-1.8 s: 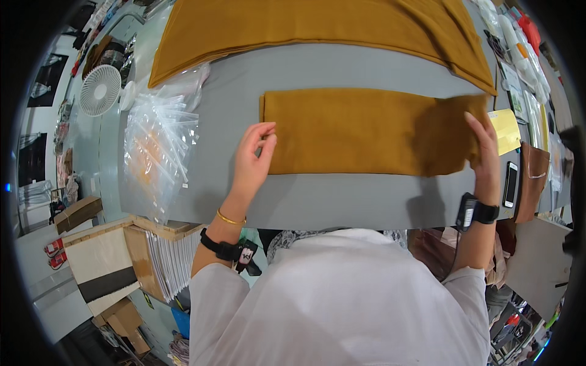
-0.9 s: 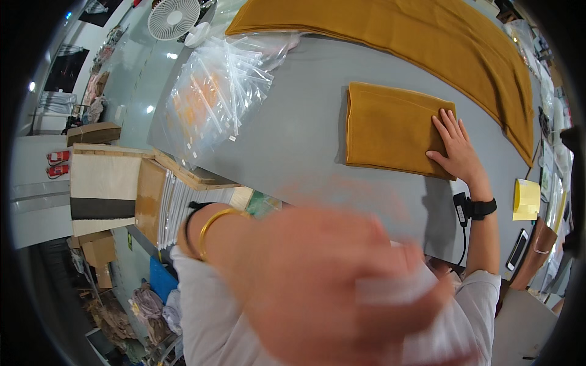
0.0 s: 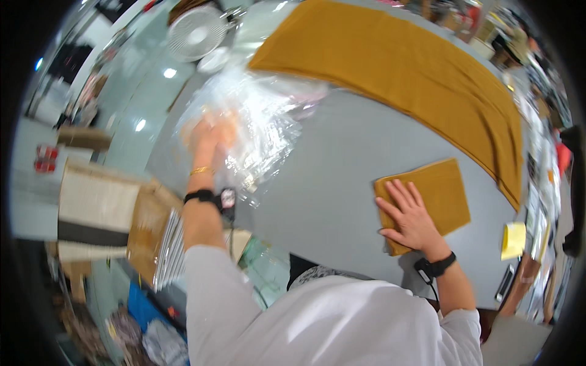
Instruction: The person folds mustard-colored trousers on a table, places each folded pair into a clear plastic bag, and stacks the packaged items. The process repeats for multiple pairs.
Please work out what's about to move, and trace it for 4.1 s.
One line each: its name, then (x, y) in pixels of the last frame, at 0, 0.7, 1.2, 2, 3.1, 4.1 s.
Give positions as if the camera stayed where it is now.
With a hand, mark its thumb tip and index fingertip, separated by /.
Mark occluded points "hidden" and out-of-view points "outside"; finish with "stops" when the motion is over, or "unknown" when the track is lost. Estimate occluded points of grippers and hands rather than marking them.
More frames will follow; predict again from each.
mustard trousers: (426, 203) (437, 197) (437, 197) (415, 207) (406, 190) (392, 185)
clear plastic bag: (224, 137) (401, 227) (383, 245) (370, 135) (402, 181) (390, 184)
left hand: (217, 127)/(211, 125) (348, 217)/(352, 215) (335, 220)/(342, 217) (382, 196)/(381, 157) (386, 251)/(404, 237) (372, 201)/(384, 178)
right hand: (380, 233)/(379, 201) (378, 235)/(379, 225) (426, 255)/(432, 242) (394, 203)/(416, 175) (393, 212)/(396, 179) (374, 239)/(369, 205)

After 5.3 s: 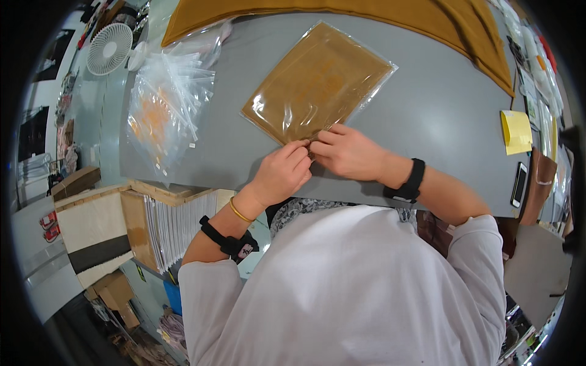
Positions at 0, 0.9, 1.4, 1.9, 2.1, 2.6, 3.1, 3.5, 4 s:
mustard trousers: (318, 86) (169, 172) (146, 214) hidden hidden hidden hidden hidden hidden
clear plastic bag: (318, 86) (177, 164) (147, 213) hidden hidden hidden hidden hidden hidden
mustard trousers: (375, 9) (375, 9) (375, 9) (375, 9) (375, 9) outside outside outside outside
left hand: (304, 169)/(302, 165) (153, 208)/(155, 196) (150, 254)/(147, 244) (161, 203)/(168, 198) (160, 186)/(170, 187) (329, 7)/(336, 29) outside/(308, 21) outside outside
right hand: (329, 156)/(325, 151) (357, 67)/(356, 60) (366, 105)/(367, 103) (365, 116)/(364, 113) (444, 81)/(444, 79) (476, 51)/(472, 48) (482, 83)/(479, 83) (488, 57)/(484, 59) (499, 86)/(500, 77)

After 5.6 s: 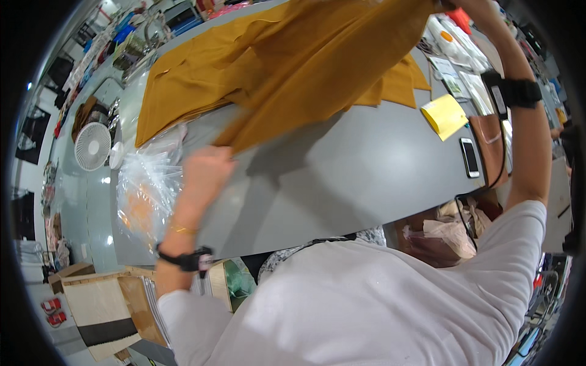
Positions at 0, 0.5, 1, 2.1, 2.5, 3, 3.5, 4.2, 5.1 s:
mustard trousers: (325, 69) (270, 94) hidden (313, 185) (309, 185) (294, 188) (295, 186) (291, 182) (296, 158)
left hand: (233, 169)/(224, 159) (59, 101)/(57, 90) unknown

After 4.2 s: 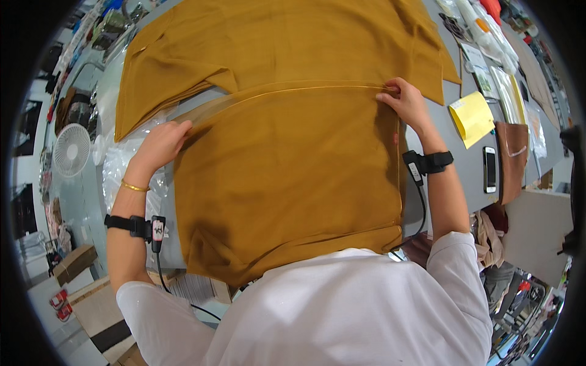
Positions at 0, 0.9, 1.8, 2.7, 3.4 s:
mustard trousers: hidden (152, 298) (152, 298) (152, 298) (107, 209)
clear plastic bag: hidden (152, 298) (152, 298) (152, 298) (107, 209)
mustard trousers: (288, 174) (293, 146) (209, 275) (304, 171) (321, 148)
left hand: (185, 137)/(185, 128) (196, 151)/(195, 151) (178, 246)/(163, 255) (187, 199)/(185, 195) (97, 242)/(97, 229)
right hand: (384, 94)/(389, 85) (400, 49)/(402, 49) unknown

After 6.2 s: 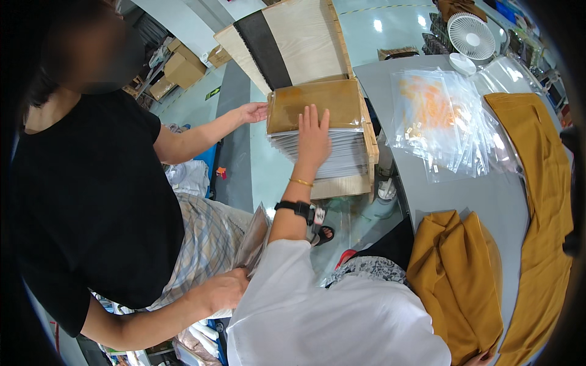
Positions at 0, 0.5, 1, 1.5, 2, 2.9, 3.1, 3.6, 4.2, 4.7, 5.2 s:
mustard trousers: hidden (461, 283) (457, 289) (442, 303) (436, 299) (437, 301) (437, 302) (531, 305) hidden hidden outside
left hand: (325, 133)/(326, 112) (439, 257)/(453, 237) (436, 252)/(450, 236) (420, 255)/(434, 238) (452, 233)/(460, 229) (432, 237)/(437, 239) (430, 233)/(435, 235) unknown

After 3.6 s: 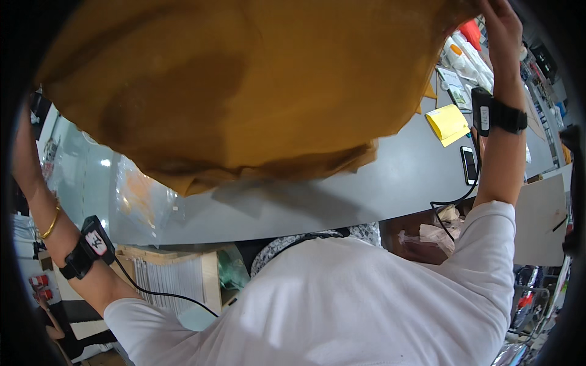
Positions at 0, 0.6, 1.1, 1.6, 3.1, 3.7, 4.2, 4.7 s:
mustard trousers: (256, 91) (297, 29) (316, 95) (333, 135) (275, 156) (282, 172) (274, 124) (258, 23)

